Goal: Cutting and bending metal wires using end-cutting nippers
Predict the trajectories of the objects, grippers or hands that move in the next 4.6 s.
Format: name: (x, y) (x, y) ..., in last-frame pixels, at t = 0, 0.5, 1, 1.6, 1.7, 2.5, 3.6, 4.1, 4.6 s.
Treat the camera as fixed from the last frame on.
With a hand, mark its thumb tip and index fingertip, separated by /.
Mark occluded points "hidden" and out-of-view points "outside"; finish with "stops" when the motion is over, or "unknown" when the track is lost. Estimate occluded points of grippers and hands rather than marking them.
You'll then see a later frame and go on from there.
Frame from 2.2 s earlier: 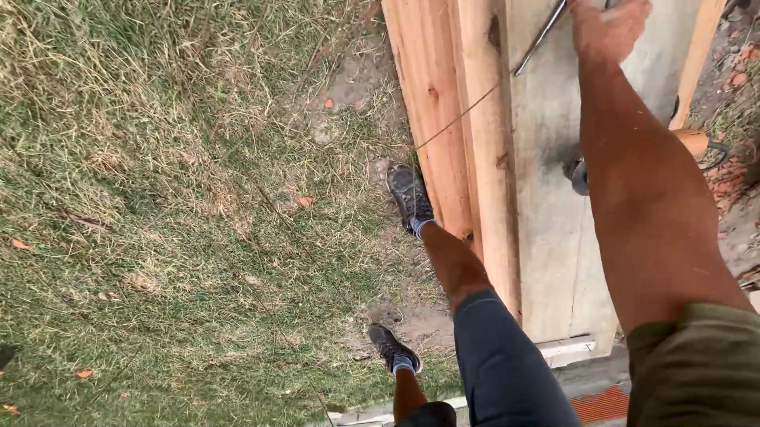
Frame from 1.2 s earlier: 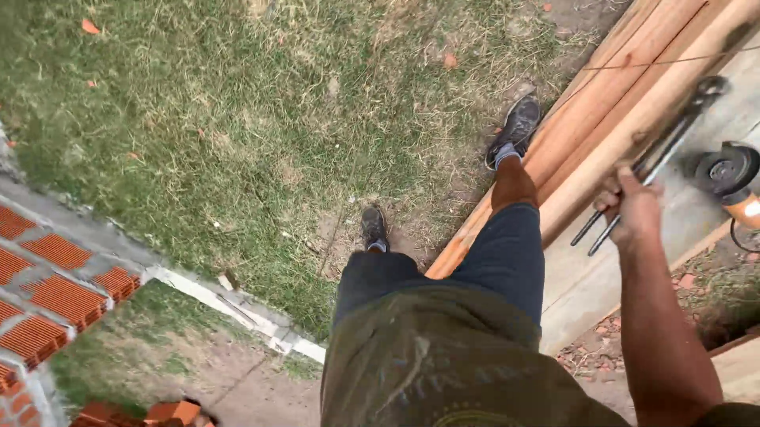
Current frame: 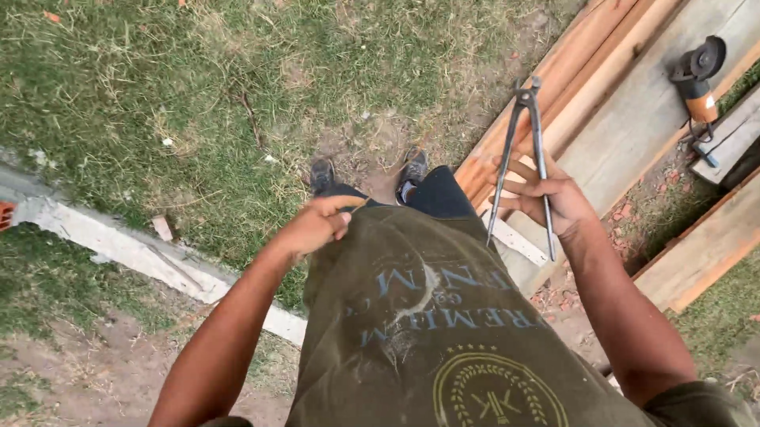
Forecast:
long-handled steel end-cutting nippers: (524, 154) (448, 178) (452, 164) (443, 183) (433, 184) (408, 196) (349, 196) (384, 185) (416, 188)
long rusty metal wire: (378, 196) (349, 172) (338, 177) (334, 183) (335, 184) (353, 189) (315, 183) (341, 134) (366, 169)
left hand: (343, 216)/(358, 201) (305, 199)/(322, 186) (298, 201)/(312, 187) (302, 207)/(316, 192) (305, 208)/(319, 194) (331, 216)/(342, 201) (288, 225)/(299, 206) (332, 149)/(345, 128) (352, 190)/(361, 174)
right hand: (525, 199)/(516, 147) (446, 211)/(438, 172) (453, 196)/(442, 170) (454, 214)/(440, 190) (445, 216)/(429, 188) (401, 219)/(403, 176) (341, 219)/(342, 171) (376, 220)/(378, 163) (411, 211)/(401, 163)

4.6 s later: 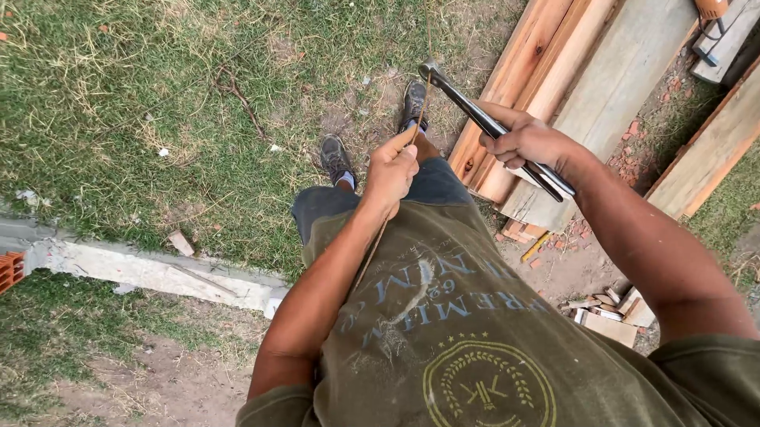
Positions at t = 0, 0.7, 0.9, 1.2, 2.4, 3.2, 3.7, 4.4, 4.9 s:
long-handled steel end-cutting nippers: (490, 127) (481, 140) (466, 141) (438, 148) (438, 145) (420, 151) (421, 152) (408, 158) (409, 157)
long rusty metal wire: (419, 121) (416, 121) (408, 119) (389, 122) (374, 151) (359, 159) (356, 157) (354, 160) (345, 165)
left hand: (409, 147)/(413, 128) (405, 151)/(409, 128) (398, 151)/(401, 128) (379, 156)/(380, 132) (367, 195)/(366, 170) (351, 205)/(354, 181) (347, 206)/(351, 184) (348, 207)/(349, 182) (337, 213)/(340, 189)
right hand: (491, 152)/(467, 104) (475, 165)/(465, 111) (460, 169)/(454, 114) (431, 173)/(428, 122) (436, 168)/(420, 117) (416, 174)/(405, 127) (414, 177)/(403, 126) (399, 183)/(397, 129) (406, 183)/(390, 131)

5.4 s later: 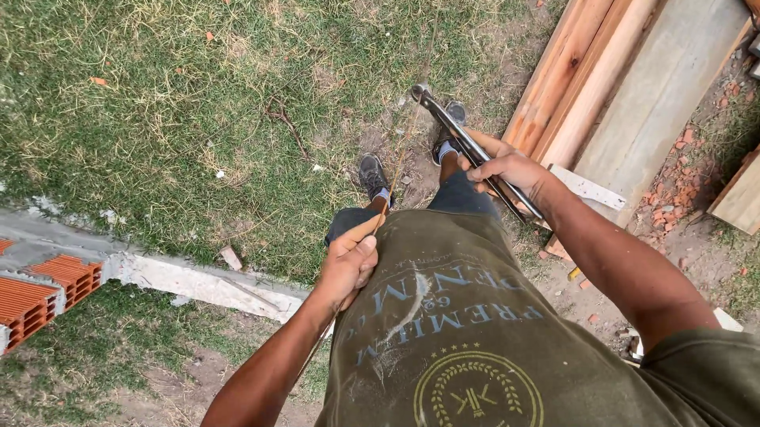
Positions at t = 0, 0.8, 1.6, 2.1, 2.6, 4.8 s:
long-handled steel end-cutting nippers: (470, 148) (457, 180) (472, 194) (474, 190) (555, 102) hidden
long rusty metal wire: (394, 184) (372, 186) (381, 201) (349, 169) (282, 154) outside
left hand: (371, 237)/(377, 215) (357, 234)/(362, 213) (359, 259)/(369, 251) (330, 271)/(337, 257) (291, 257)/(292, 254) outside
right hand: (472, 177)/(454, 130) (462, 205)/(432, 158) (487, 220)/(452, 180) (493, 214)/(480, 204) (543, 135)/(546, 104) unknown

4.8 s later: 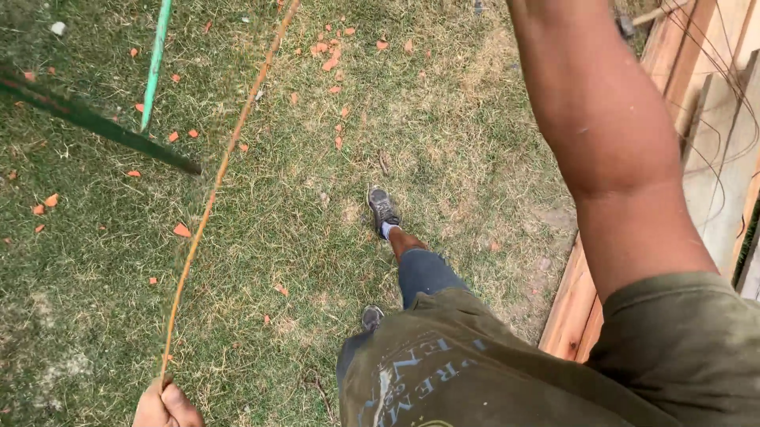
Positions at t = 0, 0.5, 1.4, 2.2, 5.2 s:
long-handled steel end-cutting nippers: hidden (413, 76) (387, 146) hidden (385, 207)
long rusty metal wire: (223, 166) (288, 154) (235, 251) (260, 224) (346, 266)
left hand: (173, 381)/(177, 375) (263, 207)/(265, 225) (283, 228)/(285, 241) (290, 206)/(289, 211) unknown

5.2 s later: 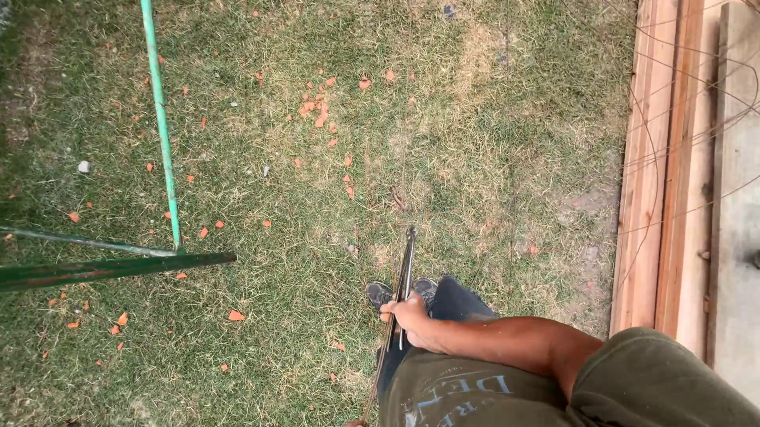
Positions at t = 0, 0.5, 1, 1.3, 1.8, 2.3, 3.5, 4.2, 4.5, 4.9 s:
long-handled steel end-cutting nippers: (404, 285) (448, 270) (448, 356) (463, 386) (489, 421) outside outside outside outside outside
long rusty metal wire: (382, 358) (418, 368) outside outside outside outside outside outside outside outside
right hand: (393, 305)/(396, 298) (433, 282)/(436, 276) (438, 375)/(443, 369) (451, 403)/(460, 393) outside outside outside outside outside outside

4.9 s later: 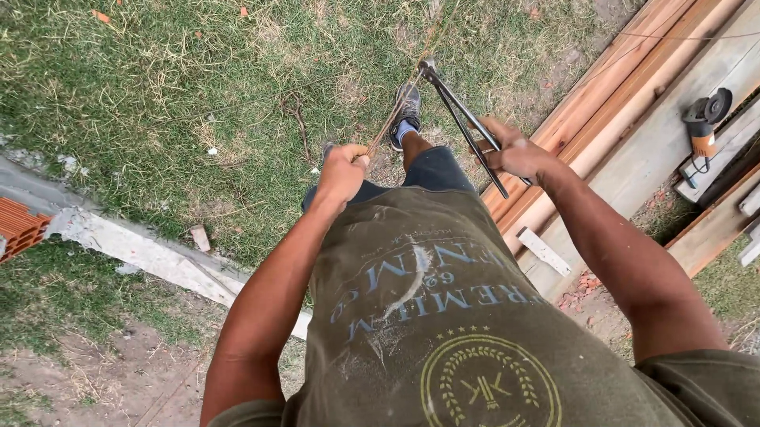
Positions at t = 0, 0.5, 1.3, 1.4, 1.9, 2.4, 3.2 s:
long-handled steel end-cutting nippers: (468, 123) (468, 134) (412, 147) (415, 147) (440, 151) (423, 165) (397, 144)
long rusty metal wire: (392, 116) (386, 132) (365, 135) (364, 136) (366, 139) (370, 141) (314, 197)
left hand: (366, 162)/(372, 158) (359, 171)/(365, 164) (345, 182)/(353, 173) (344, 183)/(351, 173) (355, 175)/(362, 166) (357, 174)/(362, 166) (282, 299)/(288, 292)
right hand: (496, 160)/(479, 120) (495, 167)/(472, 127) (415, 188)/(417, 144) (417, 184)/(417, 141) (463, 186)/(437, 146) (434, 200)/(422, 157) (399, 176)/(399, 137)

